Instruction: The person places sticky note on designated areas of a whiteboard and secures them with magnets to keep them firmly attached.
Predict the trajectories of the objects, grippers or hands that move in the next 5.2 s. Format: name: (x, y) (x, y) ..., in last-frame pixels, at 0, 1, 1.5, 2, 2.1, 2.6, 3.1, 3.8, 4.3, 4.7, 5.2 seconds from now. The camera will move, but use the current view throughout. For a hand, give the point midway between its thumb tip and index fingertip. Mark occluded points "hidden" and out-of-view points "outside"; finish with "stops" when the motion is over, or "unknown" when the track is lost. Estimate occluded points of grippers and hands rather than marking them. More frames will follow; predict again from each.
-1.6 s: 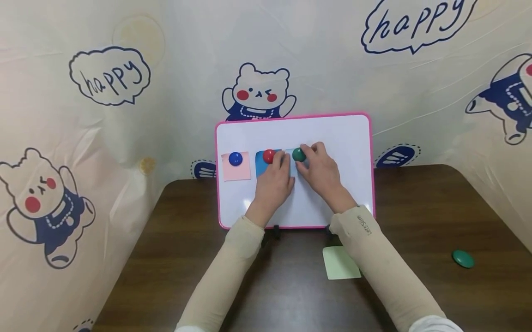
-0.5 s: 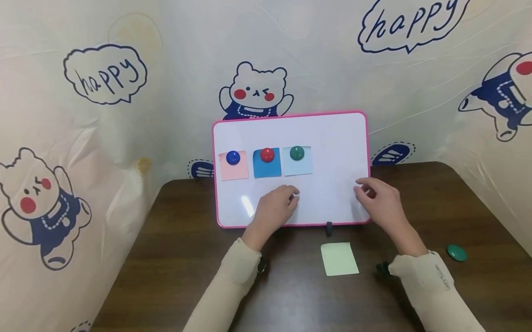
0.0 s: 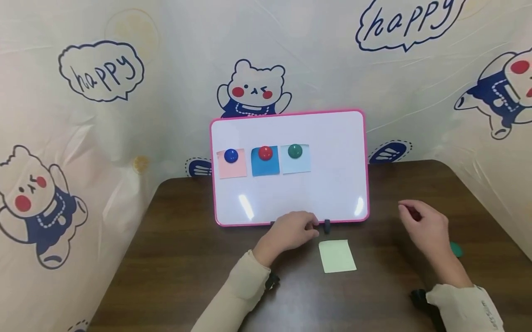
light green sticky note: (338, 256) (332, 254) (329, 243) (325, 218) (323, 214) (324, 209) (327, 208) (330, 202) (332, 199) (334, 199) (337, 193)
left hand: (309, 231) (311, 239) (310, 227) (302, 205) (300, 202) (300, 198) (303, 197) (306, 190) (307, 187) (309, 186) (311, 180)
right hand: (393, 206) (451, 240) (449, 243) stops

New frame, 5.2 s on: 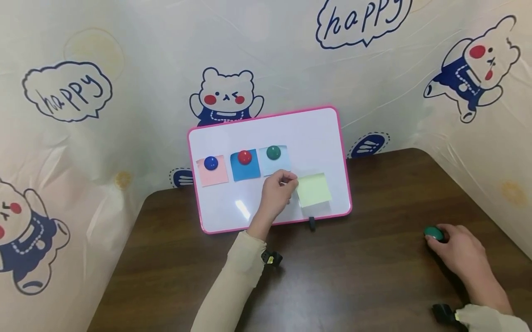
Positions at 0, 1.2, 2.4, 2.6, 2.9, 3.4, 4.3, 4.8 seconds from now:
light green sticky note: (313, 190) (306, 163) (307, 155) stops
left hand: (289, 180) (285, 151) (284, 145) stops

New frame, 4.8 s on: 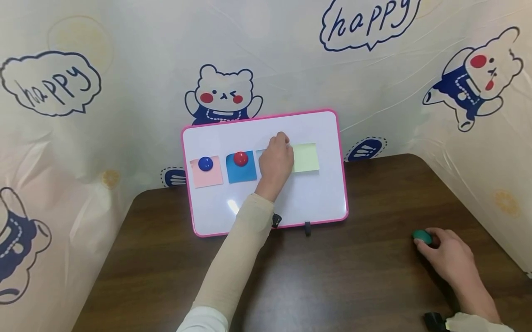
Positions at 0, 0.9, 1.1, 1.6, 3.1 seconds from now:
large green round magnet: (423, 238) (402, 220) (387, 212) (361, 190) (305, 149)
left hand: (280, 145) (284, 153) stops
right hand: (415, 236) (393, 220) (377, 213) (351, 192) (296, 149)

